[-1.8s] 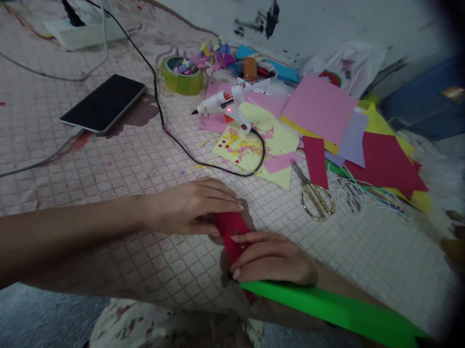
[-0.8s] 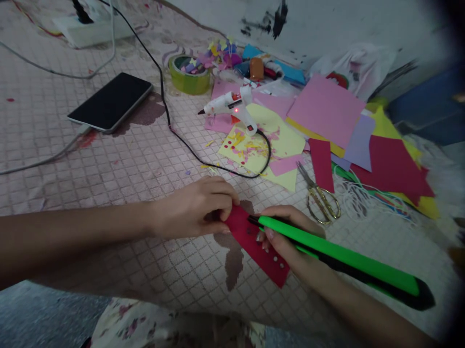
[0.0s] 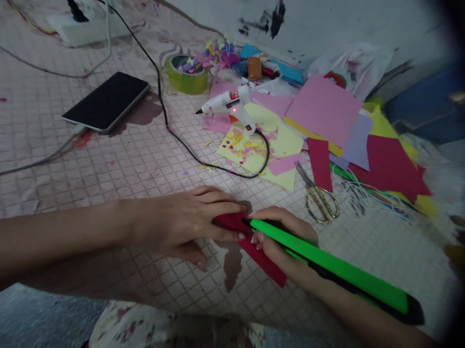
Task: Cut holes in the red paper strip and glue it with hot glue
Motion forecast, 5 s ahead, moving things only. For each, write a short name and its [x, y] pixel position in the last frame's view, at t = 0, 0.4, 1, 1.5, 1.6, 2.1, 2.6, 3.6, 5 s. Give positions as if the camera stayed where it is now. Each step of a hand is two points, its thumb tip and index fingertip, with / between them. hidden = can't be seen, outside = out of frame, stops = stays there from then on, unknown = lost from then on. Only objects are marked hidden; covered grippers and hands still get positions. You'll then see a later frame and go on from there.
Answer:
left hand: [210, 271]/[246, 243] [210, 271]/[246, 243] [209, 268]/[248, 243] [226, 216]/[231, 221] [226, 215]/[231, 220] [225, 215]/[230, 219] [225, 215]/[230, 220] [226, 218]/[231, 220] [226, 219]/[232, 220]

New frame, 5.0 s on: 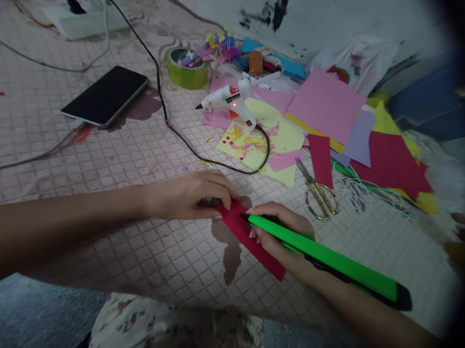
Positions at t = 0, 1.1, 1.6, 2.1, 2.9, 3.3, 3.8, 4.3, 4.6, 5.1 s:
red paper strip with holes: [250, 241] [243, 228] [252, 233] [246, 223] [247, 226] stops
green and black utility knife: [327, 258] [339, 290] [345, 245] [335, 258] [337, 266] [337, 267] [336, 267] [335, 267] [333, 270] [336, 267]
left hand: [225, 214]/[231, 216] [223, 225]/[244, 216] [210, 256]/[237, 235] [220, 261]/[256, 235] [220, 265]/[245, 231] stops
right hand: [256, 226]/[250, 217] [261, 245]/[250, 238] [271, 221]/[264, 213] [265, 222]/[257, 216] stops

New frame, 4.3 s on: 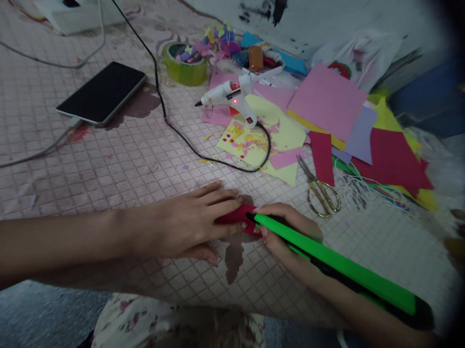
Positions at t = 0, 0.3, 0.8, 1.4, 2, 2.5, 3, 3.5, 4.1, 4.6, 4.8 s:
red paper strip with holes: [248, 226] [248, 226] [249, 226] [249, 226] [250, 226] [249, 226] [249, 226] [250, 226] [250, 217] [252, 212] [251, 211]
green and black utility knife: [339, 266] [337, 269] [340, 265] [341, 265] [340, 266] [338, 270] [342, 267] [339, 265] [339, 237] [351, 260] [352, 260]
right hand: [265, 224]/[256, 217] [264, 225]/[255, 218] [265, 224]/[257, 217] [266, 225]/[257, 218] [266, 225]/[257, 219] [263, 226]/[253, 218] [267, 225]/[259, 219] [266, 224]/[257, 218] [269, 213]/[265, 207] [272, 217]/[266, 212] [270, 218]/[265, 214]

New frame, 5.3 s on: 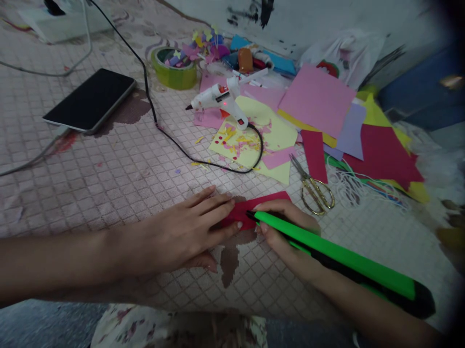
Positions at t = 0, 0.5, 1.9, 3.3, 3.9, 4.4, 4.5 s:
red paper strip with holes: [245, 213] [246, 212] [245, 213] [246, 212] [249, 212] [250, 204] [250, 203]
green and black utility knife: [341, 260] [345, 261] [339, 260] [340, 253] [338, 241] [348, 232] [344, 242]
left hand: [219, 266]/[242, 227] [221, 266]/[242, 227] [222, 264]/[244, 226] [222, 262]/[242, 226] [225, 256]/[236, 228] [224, 271]/[242, 228] [224, 271]/[242, 228]
right hand: [264, 220]/[257, 214] [266, 221]/[259, 215] [262, 223]/[256, 217] [264, 220]/[257, 212] [269, 212]/[264, 204] [279, 204]/[274, 196] [273, 211]/[267, 203]

